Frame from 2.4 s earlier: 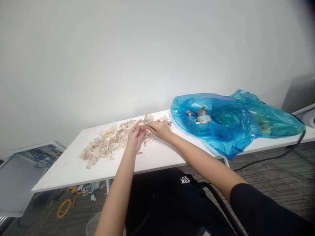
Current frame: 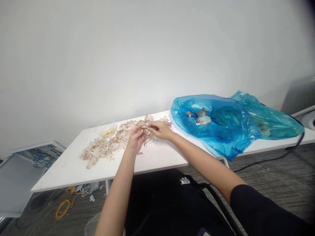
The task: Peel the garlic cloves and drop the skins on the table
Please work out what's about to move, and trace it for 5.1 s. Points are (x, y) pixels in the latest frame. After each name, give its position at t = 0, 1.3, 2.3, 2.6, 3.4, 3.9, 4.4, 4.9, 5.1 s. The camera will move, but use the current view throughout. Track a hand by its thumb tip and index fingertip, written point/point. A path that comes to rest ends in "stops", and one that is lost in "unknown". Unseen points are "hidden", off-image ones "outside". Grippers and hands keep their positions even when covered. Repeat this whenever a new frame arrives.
garlic clove: (144, 128) (143, 128) (143, 128) (141, 127) (139, 127) (135, 125) (138, 125) stops
small knife: (147, 127) (147, 128) (148, 127) (147, 127) (144, 132) (142, 134) (145, 127) stops
left hand: (144, 131)/(143, 126) (144, 130)/(141, 127) (143, 128)/(141, 127) (140, 127)/(137, 126) (138, 126)/(137, 124) (134, 125)/(133, 125) (137, 127)/(135, 124) (139, 126)/(138, 124) (140, 126)/(139, 123)
right hand: (148, 129)/(147, 129) (149, 129)/(149, 130) (149, 128)/(148, 128) (149, 129)/(148, 129) (147, 134)/(148, 136) (145, 136)/(146, 137) (147, 128)/(146, 127) stops

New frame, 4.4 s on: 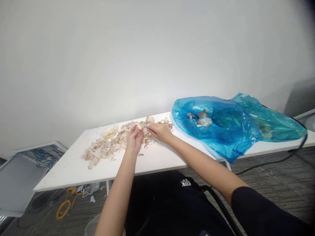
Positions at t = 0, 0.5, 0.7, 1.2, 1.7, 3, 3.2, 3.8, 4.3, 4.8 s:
left hand: (138, 128)/(136, 126) (140, 127)/(139, 125) (141, 127)/(140, 124) (142, 128)/(140, 126) (141, 127)/(139, 125) (141, 128)/(137, 125) stops

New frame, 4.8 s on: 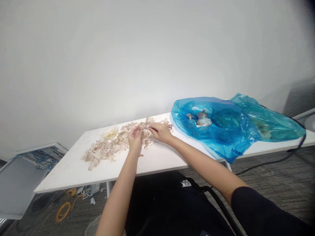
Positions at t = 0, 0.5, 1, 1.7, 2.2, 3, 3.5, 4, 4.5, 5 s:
left hand: (143, 130)/(139, 126) (140, 128)/(139, 128) (140, 127)/(143, 129) (144, 128)/(145, 131) (141, 127)/(143, 130) (144, 128)/(145, 131) (143, 129)/(143, 130) (141, 128)/(140, 126) (138, 127)/(141, 131) (139, 126)/(144, 130)

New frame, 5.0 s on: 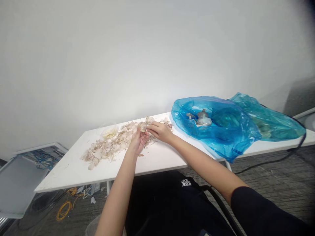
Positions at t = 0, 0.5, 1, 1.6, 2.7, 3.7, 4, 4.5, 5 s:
left hand: (139, 126)/(144, 130) (142, 126)/(145, 132) (139, 126)/(142, 132) (141, 126)/(141, 133) (141, 126)/(142, 131) (146, 131)/(145, 132) (145, 130)/(144, 131) (144, 130)/(142, 132) (143, 128)/(142, 131)
right hand: (148, 131)/(145, 128) (149, 129)/(145, 127) (149, 131)/(146, 128) (151, 130)/(147, 130) (150, 130)/(148, 130) (152, 126)/(151, 128) (152, 126)/(151, 127) (148, 131)/(146, 129) (149, 131)/(146, 128)

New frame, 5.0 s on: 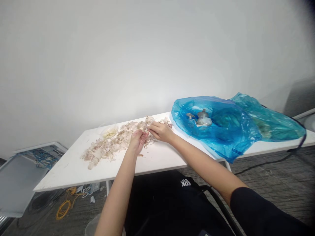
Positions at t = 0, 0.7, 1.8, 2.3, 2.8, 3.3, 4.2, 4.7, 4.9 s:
small knife: (148, 128) (148, 128) (149, 128) (149, 128) (149, 127) (149, 128) (151, 124) stops
left hand: (142, 127)/(142, 131) (143, 127)/(144, 131) (144, 128)/(144, 131) (144, 128)/(144, 131) (147, 131)/(143, 132) (149, 133)/(145, 131) stops
right hand: (149, 131)/(146, 128) (150, 130)/(146, 129) (150, 129)/(149, 129) (150, 130)/(148, 129) (150, 129)/(149, 129) (150, 130)/(149, 131) (153, 125)/(152, 127) (154, 124)/(152, 124) (153, 126)/(151, 127)

